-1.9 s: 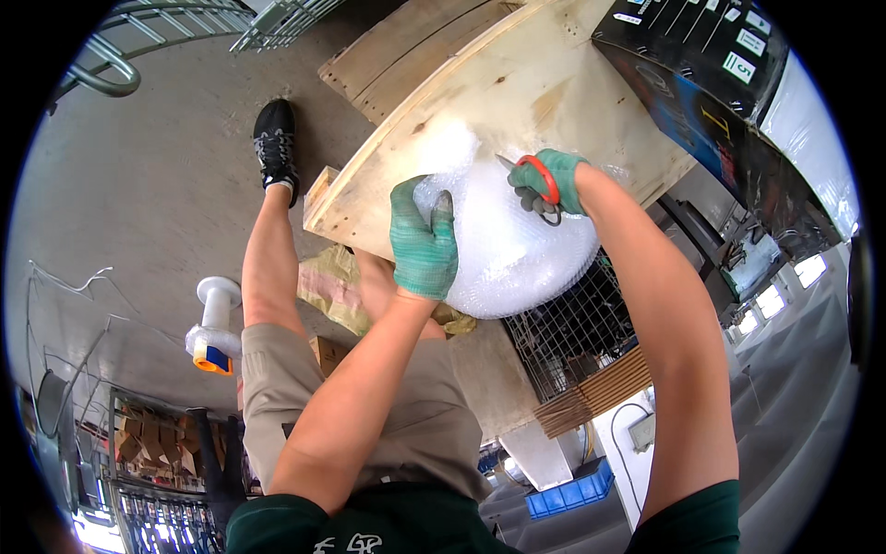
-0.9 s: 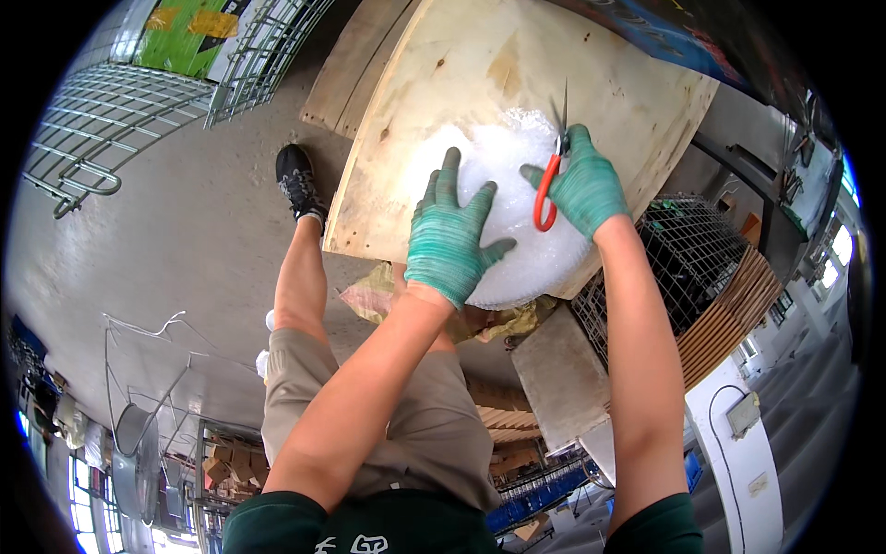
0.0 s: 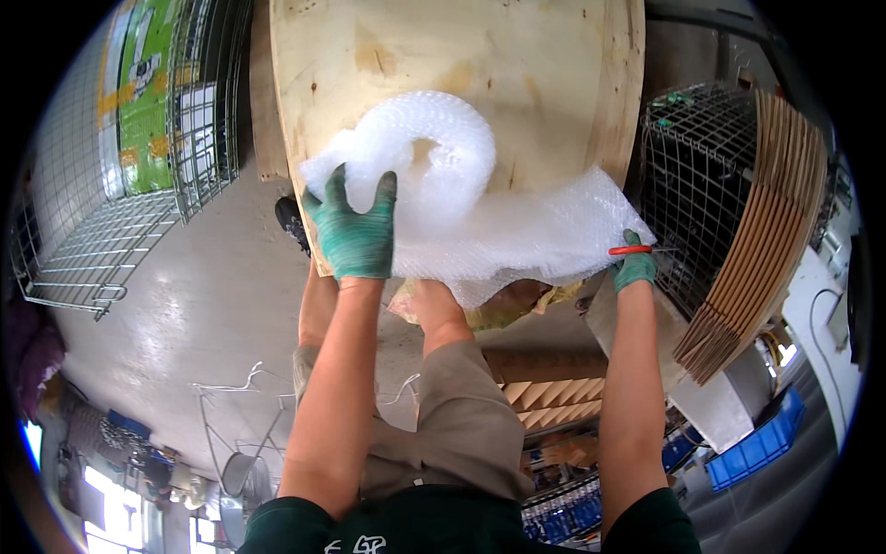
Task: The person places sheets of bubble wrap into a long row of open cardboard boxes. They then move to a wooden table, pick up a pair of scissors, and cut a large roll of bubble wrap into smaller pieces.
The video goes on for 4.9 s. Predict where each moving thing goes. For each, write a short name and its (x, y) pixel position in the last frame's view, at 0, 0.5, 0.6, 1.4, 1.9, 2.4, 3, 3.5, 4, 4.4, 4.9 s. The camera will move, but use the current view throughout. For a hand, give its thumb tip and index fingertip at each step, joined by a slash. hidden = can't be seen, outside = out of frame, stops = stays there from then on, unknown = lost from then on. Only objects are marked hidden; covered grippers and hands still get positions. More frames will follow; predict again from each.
red-handled scissors: (642, 249) (646, 207) (640, 195) (639, 182) (556, 264) (619, 221) (610, 243) (595, 298) (617, 202) (633, 176) (652, 162)
roll of bubble wrap: (418, 157) (396, 144) (400, 143) (401, 155) (401, 155) (401, 155) (401, 155) (435, 72) (403, 64) (400, 80) (323, 75)
sheet of bubble wrap: (526, 235) (515, 221) (511, 218) (551, 202) (560, 190) (548, 202) (538, 241) (483, 263) (493, 200) (490, 183) (483, 171)
left hand: (386, 181)/(335, 170) (377, 168)/(336, 151) (370, 166)/(333, 146) (467, 249)/(483, 224) (463, 252)/(495, 223) (436, 256)/(461, 226) (463, 242)/(479, 217) (466, 148)/(514, 137) (430, 148)/(464, 145) (439, 206)/(458, 161) (344, 182)/(384, 126)
right hand: (619, 223)/(623, 222) (622, 185)/(633, 189) (618, 176)/(632, 183) (626, 167)/(638, 177) (539, 259)/(548, 251) (591, 196)/(614, 208) (592, 235)/(609, 235) (581, 284)/(595, 289) (624, 201)/(626, 199) (618, 171)/(628, 172) (638, 158)/(650, 160)

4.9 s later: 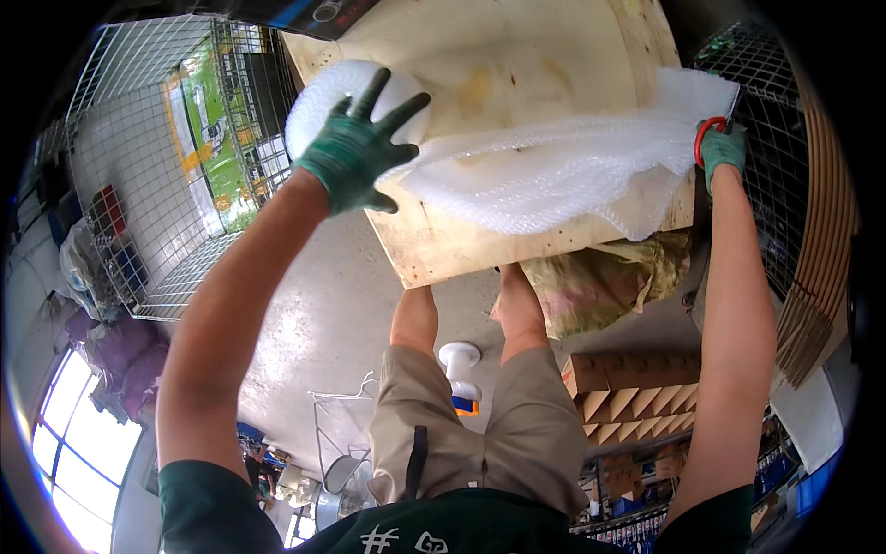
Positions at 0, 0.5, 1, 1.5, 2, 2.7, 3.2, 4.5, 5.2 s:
red-handled scissors: (718, 125) (718, 125) (728, 168) (731, 166) (718, 149) (468, 191) (487, 182) (494, 202) (503, 193)
roll of bubble wrap: (349, 116) (375, 143) stops
sheet of bubble wrap: (554, 169) (586, 160) (589, 186) (599, 182) (588, 197) (595, 200) (576, 203) (593, 198) (563, 137)
left hand: (390, 202)/(414, 147) (461, 211)/(474, 165) (472, 181)/(457, 214) (488, 187)/(443, 199) (491, 203)/(443, 207) (489, 173)/(479, 179) (512, 199)/(462, 192) (537, 216)/(494, 206) (533, 221)/(496, 213)
right hand: (703, 123)/(716, 123) (700, 122)/(712, 124) (706, 163)/(727, 160) (708, 165)/(730, 157) (702, 161)/(707, 151) (462, 201)/(504, 183) (482, 190)/(531, 177) (478, 214)/(527, 193) (497, 205)/(528, 195)

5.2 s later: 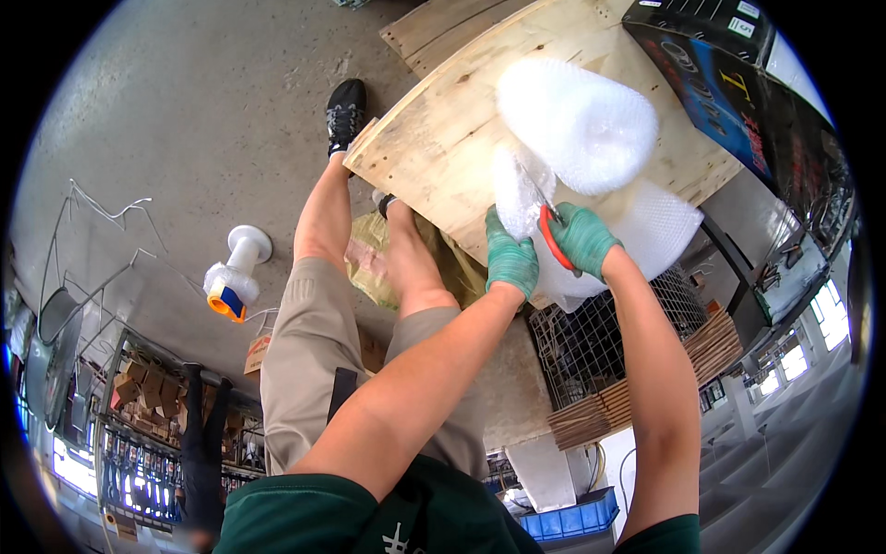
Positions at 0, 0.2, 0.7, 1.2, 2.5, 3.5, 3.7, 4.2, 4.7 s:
red-handled scissors: (547, 216) (556, 223) (545, 214) (559, 228) (523, 205) (515, 212) (519, 244) (505, 227) (506, 232)
sheet of bubble wrap: (609, 242) (616, 230) (612, 226) (608, 227) (563, 251) (504, 265) (486, 251) (481, 261) (473, 257)
left hand: (523, 241)/(499, 203) (522, 245)/(497, 207) (525, 249)/(497, 212) (515, 252)/(490, 219) (493, 271)/(472, 230) (429, 256)/(415, 209) (410, 233)/(393, 186) (405, 234)/(395, 187) (404, 231)/(404, 186)
right hand: (542, 221)/(553, 234) (542, 227)/(555, 235) (520, 213)/(545, 233) (529, 220)/(553, 246) (497, 201)/(519, 212) (496, 210)/(503, 228) (503, 241)/(509, 250) (490, 219)/(490, 233) (493, 217)/(484, 238)

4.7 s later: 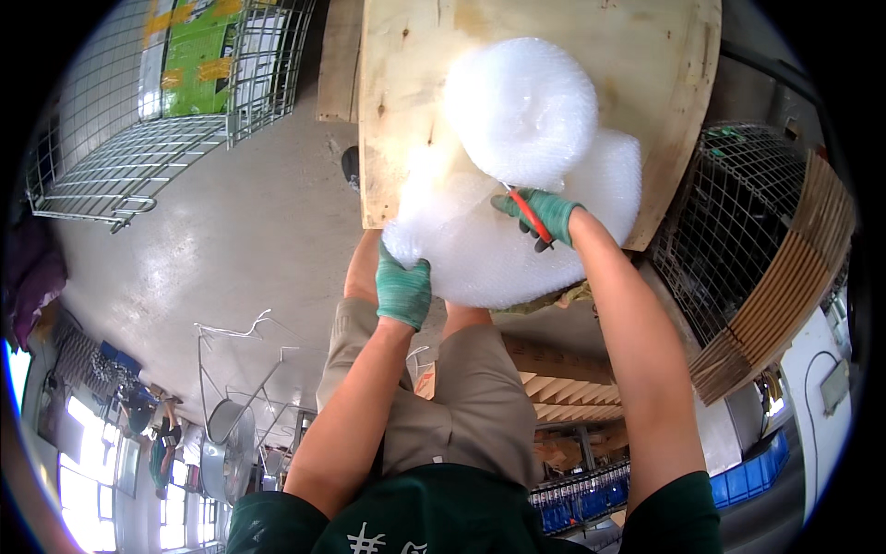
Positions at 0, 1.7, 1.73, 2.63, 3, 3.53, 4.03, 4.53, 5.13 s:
red-handled scissors: (521, 205) (609, 241) (620, 240) (606, 244) (610, 241) (622, 238) (627, 226) (627, 223) (565, 333)
sheet of bubble wrap: (501, 247) (533, 221) (533, 221) (533, 218) (533, 221) (540, 206) (518, 206) stops
left hand: (422, 260)/(402, 224) (507, 245)/(543, 192) (507, 243)/(544, 196) (505, 242)/(541, 217) (502, 240)/(539, 219) (503, 231)/(546, 219) (548, 272)/(589, 240) (562, 270)/(589, 235) (510, 241)/(520, 204)
right hand: (491, 202)/(509, 221) (604, 246)/(615, 232) (608, 246)/(615, 233) (600, 240)/(609, 238) (616, 238)/(619, 223) (629, 233)/(640, 231) (627, 213)/(633, 215) (626, 213)/(629, 214) (565, 330)/(554, 320)

